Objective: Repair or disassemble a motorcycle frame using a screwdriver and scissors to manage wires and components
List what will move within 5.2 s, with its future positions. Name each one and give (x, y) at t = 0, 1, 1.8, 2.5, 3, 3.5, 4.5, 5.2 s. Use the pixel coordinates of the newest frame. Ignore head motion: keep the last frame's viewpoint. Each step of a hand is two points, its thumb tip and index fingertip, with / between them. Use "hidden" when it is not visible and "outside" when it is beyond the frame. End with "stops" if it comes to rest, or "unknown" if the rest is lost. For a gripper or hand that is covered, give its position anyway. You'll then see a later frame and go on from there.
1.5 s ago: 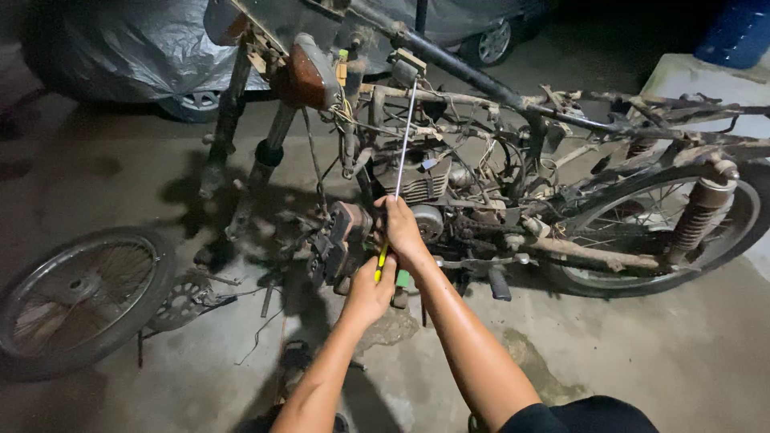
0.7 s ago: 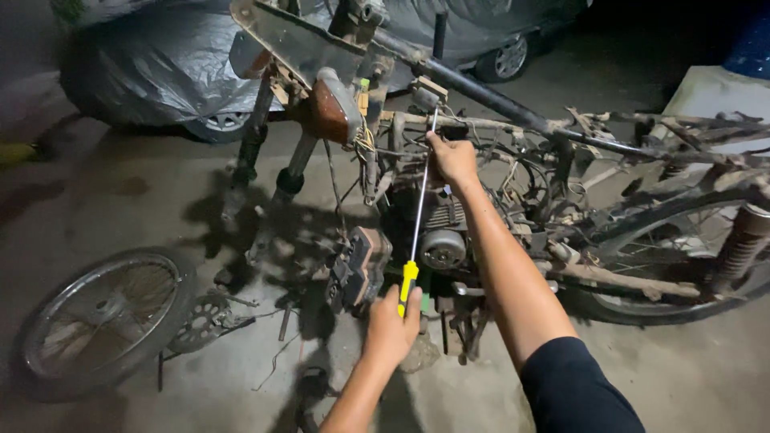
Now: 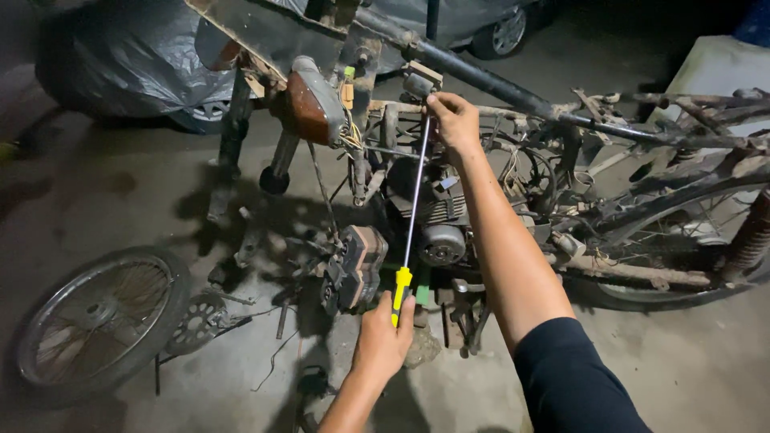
left hand: (413, 300)/(399, 297) (409, 313)/(388, 277) (436, 345)/(417, 300) (413, 320)/(405, 298) (434, 342)/(417, 298) (335, 268)/(346, 254) (416, 321)/(399, 293) (422, 318)/(406, 305)
right hand: (428, 96)/(428, 97) (422, 250)/(385, 265) (390, 248)/(390, 279) (370, 256)/(379, 275) (387, 267)/(388, 278) (379, 276)/(407, 278) (375, 262)/(383, 288) (372, 272)/(367, 287)

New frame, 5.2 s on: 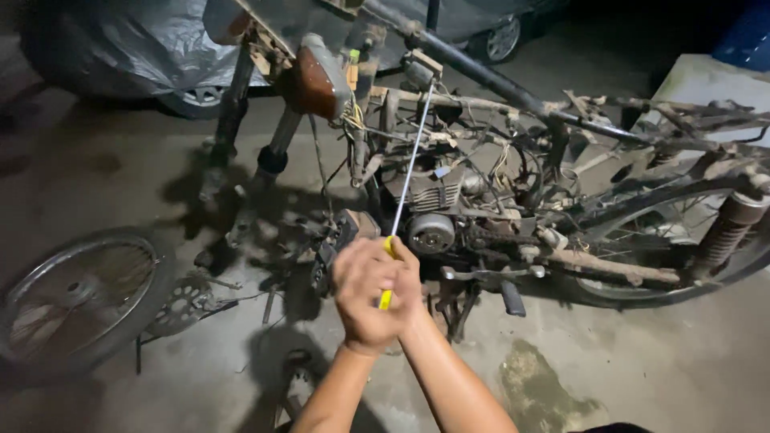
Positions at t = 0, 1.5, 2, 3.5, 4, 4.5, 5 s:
long screwdriver with yellow and black handle: (404, 195) (405, 194) (401, 198) (409, 205) (406, 206) (397, 202) (386, 203)
left hand: (414, 282)/(398, 271) (339, 257)/(353, 264) (393, 287)/(375, 280) (406, 258)/(401, 258) (400, 259)/(397, 259) (383, 273)/(378, 272) (370, 275)/(361, 271)
right hand: (366, 245)/(360, 260) (369, 236)/(362, 249) (373, 230)/(379, 245) (444, 86)/(435, 99) (434, 74)/(437, 89) stops

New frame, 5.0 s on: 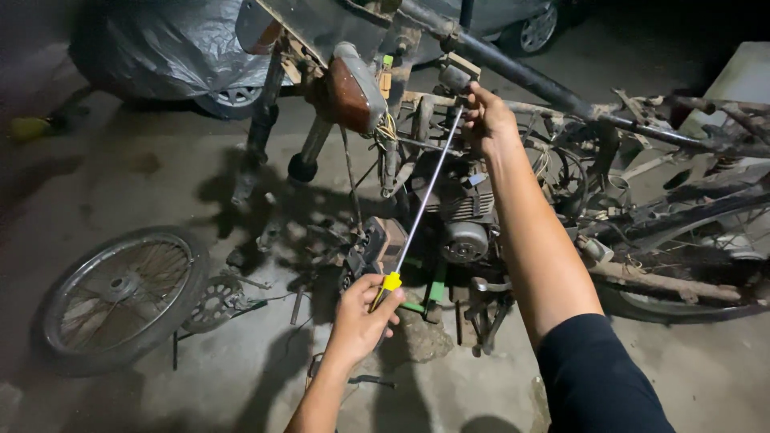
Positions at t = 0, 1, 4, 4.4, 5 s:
long screwdriver with yellow and black handle: (419, 216) (410, 210) (360, 231) (351, 230) (357, 236)
left hand: (401, 292)/(392, 287) (395, 287)/(389, 279) (321, 316)/(312, 294) stops

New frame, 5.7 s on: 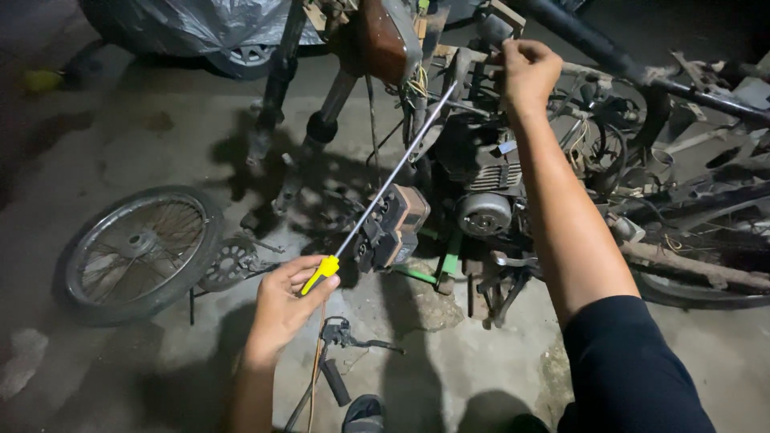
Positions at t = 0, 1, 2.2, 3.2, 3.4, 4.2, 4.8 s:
long screwdriver with yellow and black handle: (377, 197) (388, 200) (371, 305) (421, 379) stops
small metal screw: (510, 41) (480, 93) (483, 336) hidden hidden hidden hidden
left hand: (336, 283)/(328, 261) (343, 280)/(335, 259) (347, 329)/(348, 308) (452, 290)/(451, 274) (403, 280)/(402, 266) (254, 339)/(251, 319) (319, 317)/(318, 300)
right hand: (507, 40)/(502, 48) (493, 86)/(491, 89) (507, 292)/(512, 292) (605, 333)/(600, 335) (568, 349)/(565, 350) (450, 374)/(435, 345) (462, 386)/(461, 381)

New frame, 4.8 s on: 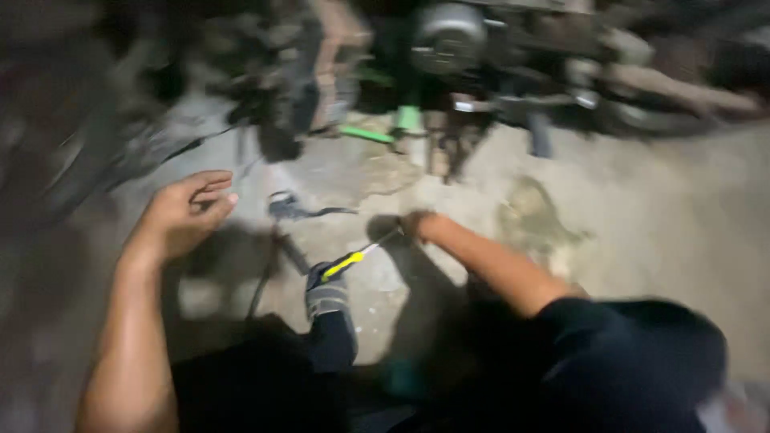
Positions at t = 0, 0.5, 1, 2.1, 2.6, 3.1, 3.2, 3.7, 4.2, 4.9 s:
long screwdriver with yellow and black handle: (374, 247) (374, 247) (374, 247) (374, 247) (374, 247) (375, 239) (378, 240) (395, 216) (353, 168) (381, 120)
left hand: (233, 201)/(230, 179) (729, 239)/(747, 218) (671, 273)/(679, 260) (729, 249)/(746, 231) (435, 161)/(444, 148) (355, 263)/(354, 253) (366, 260)/(362, 254) (362, 232)/(358, 230) (291, 180)/(282, 172) (310, 152)/(309, 150)
right hand: (417, 243)/(416, 238) outside (509, 336)/(547, 320) (627, 341)/(641, 341) (656, 198)/(663, 178) (532, 200)/(537, 183) (537, 197)/(541, 177) (516, 183)/(521, 166) (504, 158)/(482, 156) (539, 56)/(529, 67)

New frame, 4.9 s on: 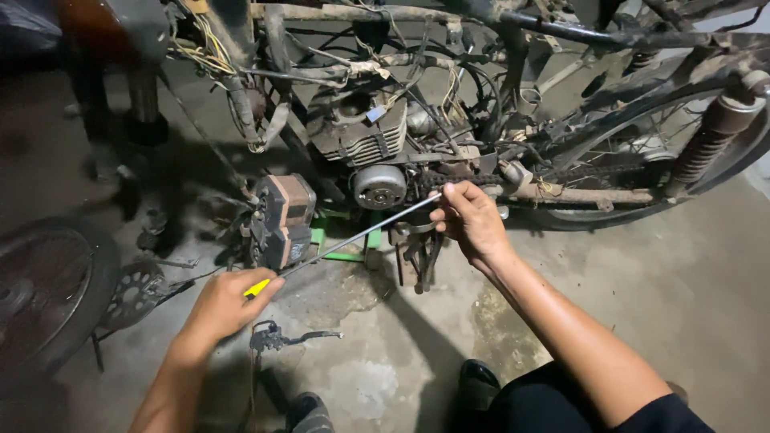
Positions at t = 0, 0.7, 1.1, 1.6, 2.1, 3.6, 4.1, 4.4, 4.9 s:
long screwdriver with yellow and black handle: (337, 248) (348, 248) (350, 255) (345, 305) (405, 355) (420, 339) (415, 327) (302, 316) (302, 316)
wire bundle with orange and green connectors: (205, 46) (205, 46) (205, 46) (205, 46) (202, 36) (236, 31) (270, 43) (263, 45) (246, 58)
left hand: (276, 284)/(277, 281) (296, 288)/(297, 290) (303, 299)/(301, 301) (295, 269)/(297, 265) (216, 56)/(205, 57) (215, 30)/(207, 18) (273, 64)/(239, 28) (264, 71)/(241, 39) (257, 78)/(233, 53)
right hand: (447, 187)/(443, 195) (457, 176)/(449, 184) (439, 183)/(440, 184) (398, 214)/(388, 217) (375, 287)/(382, 299) (419, 306)/(413, 306) (420, 301)/(414, 275) (335, 149)/(345, 139) (241, 17)/(246, 26)

